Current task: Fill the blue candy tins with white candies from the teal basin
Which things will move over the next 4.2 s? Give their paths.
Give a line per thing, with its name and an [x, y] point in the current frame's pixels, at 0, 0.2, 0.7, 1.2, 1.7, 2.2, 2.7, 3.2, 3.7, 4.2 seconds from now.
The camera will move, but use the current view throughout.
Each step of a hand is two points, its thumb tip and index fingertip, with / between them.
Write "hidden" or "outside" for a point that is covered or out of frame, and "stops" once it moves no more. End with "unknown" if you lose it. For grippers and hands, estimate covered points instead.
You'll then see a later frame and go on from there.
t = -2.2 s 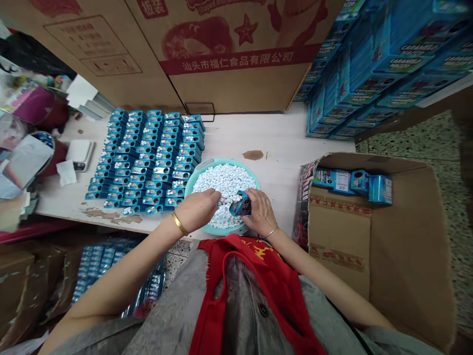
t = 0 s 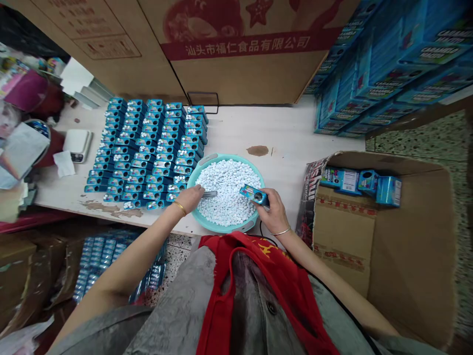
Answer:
blue candy tin: [254, 195] [260, 194] [256, 193] [247, 198] [260, 194] [254, 195] [244, 198] [224, 219] [173, 208] [180, 190]
narrow metal scoop: [208, 194] [223, 192] [218, 198] [223, 198] [226, 197] [222, 197] [234, 197] [224, 212] [168, 205] [184, 195]
left hand: [200, 196]/[204, 196] [220, 199]/[224, 198] [218, 203]/[220, 198] [231, 201]/[232, 202] [223, 202]/[228, 198] [218, 204]/[221, 198] [223, 203]/[223, 206] [217, 225]/[219, 212] [171, 212]/[170, 205] [190, 207]/[191, 189]
right hand: [259, 203]/[258, 192] [260, 200]/[264, 191] [261, 202]/[258, 191] [254, 206]/[246, 194] [263, 201]/[263, 192] [260, 203]/[256, 192] [248, 206]/[244, 195] [225, 223]/[225, 207] [275, 191]/[276, 186] [366, 182]/[390, 174]

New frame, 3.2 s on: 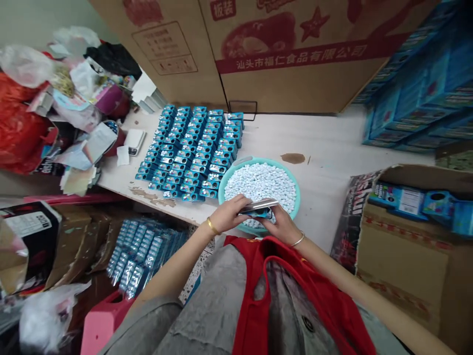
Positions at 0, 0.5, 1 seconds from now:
blue candy tin: [258, 212] [205, 198] [217, 181]
narrow metal scoop: [258, 205] [202, 195] [220, 186]
left hand: [250, 217]/[253, 205] [204, 201]/[203, 195] [223, 198]/[227, 181]
right hand: [258, 217]/[259, 201] [316, 192]/[316, 188] [437, 200]/outside

